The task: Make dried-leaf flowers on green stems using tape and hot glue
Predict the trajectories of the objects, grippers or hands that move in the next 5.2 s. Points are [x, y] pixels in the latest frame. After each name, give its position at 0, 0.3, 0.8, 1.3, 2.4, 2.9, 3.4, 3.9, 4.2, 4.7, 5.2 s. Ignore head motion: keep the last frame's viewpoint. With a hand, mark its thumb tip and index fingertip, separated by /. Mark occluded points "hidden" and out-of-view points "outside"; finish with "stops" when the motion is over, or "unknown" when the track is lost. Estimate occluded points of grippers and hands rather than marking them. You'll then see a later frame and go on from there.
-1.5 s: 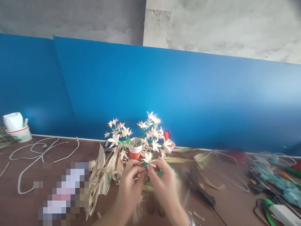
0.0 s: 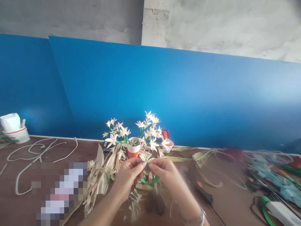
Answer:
dried-leaf flower on green stem: [146, 159] [146, 159] [143, 158] [143, 157] [141, 158] [141, 158] [141, 158] [141, 158] [141, 157] [140, 156] [138, 157]
green floral tape: [151, 181] [151, 181] [142, 178] [141, 177] [141, 178] [142, 176] [139, 175] [141, 174] [141, 174] [144, 182] [143, 179]

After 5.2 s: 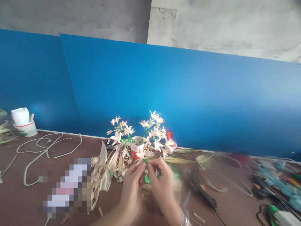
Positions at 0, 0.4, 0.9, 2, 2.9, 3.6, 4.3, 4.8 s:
dried-leaf flower on green stem: [142, 156] [140, 158] [139, 159] [141, 156] [151, 170] [148, 159] [146, 160] [146, 156]
green floral tape: [147, 179] [146, 179] [144, 178] [143, 168] [154, 181] [152, 180] [156, 177] [152, 179]
left hand: [146, 164]/[145, 169] [146, 167]/[146, 171] [146, 165]/[145, 166] [143, 161]/[145, 164] [153, 178]/[157, 178] [151, 165]/[149, 170] [150, 163]/[148, 167] [146, 159]/[144, 165]
right hand: [150, 165]/[148, 169] [149, 166]/[147, 170] [148, 168]/[145, 171] [147, 166]/[144, 167] [154, 167]/[158, 174] [159, 157]/[158, 159] [148, 168]/[144, 159] unknown

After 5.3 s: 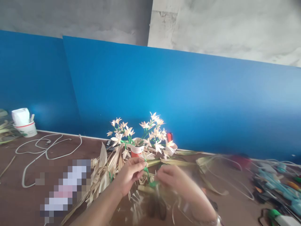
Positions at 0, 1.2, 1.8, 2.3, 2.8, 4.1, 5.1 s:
dried-leaf flower on green stem: [145, 159] [144, 166] [141, 165] [138, 168] [142, 164] [141, 158] [150, 161]
green floral tape: [150, 180] hidden [144, 174] [145, 175] [145, 169] [146, 176] [150, 184]
left hand: [147, 164]/[144, 168] [147, 169]/[147, 174] [144, 169]/[141, 175] [141, 174]/[139, 179] [145, 167]/[145, 170] [145, 160]/[145, 166] [152, 170]/[149, 176]

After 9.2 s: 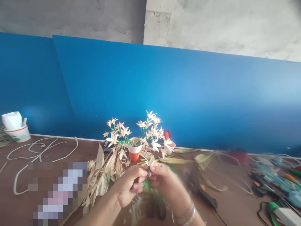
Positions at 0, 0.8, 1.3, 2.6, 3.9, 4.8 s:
dried-leaf flower on green stem: [150, 163] [149, 161] [149, 162] [150, 161] [149, 164] [145, 158]
left hand: [146, 173]/[147, 170] [150, 171]/[147, 177] [149, 173]/[146, 176] [150, 174]/[144, 178] [149, 174]/[146, 179] [146, 166]/[143, 172]
right hand: [151, 168]/[151, 174] [149, 164]/[152, 173] [154, 157]/[152, 167] [150, 164]/[153, 173] [148, 166]/[152, 175] [145, 174]/[149, 181]

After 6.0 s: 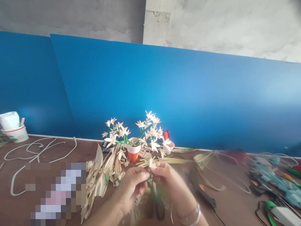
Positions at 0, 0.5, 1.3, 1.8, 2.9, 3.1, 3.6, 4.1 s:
green floral tape: [152, 186] [153, 188] [150, 188] [150, 188] [147, 189] [146, 188] stops

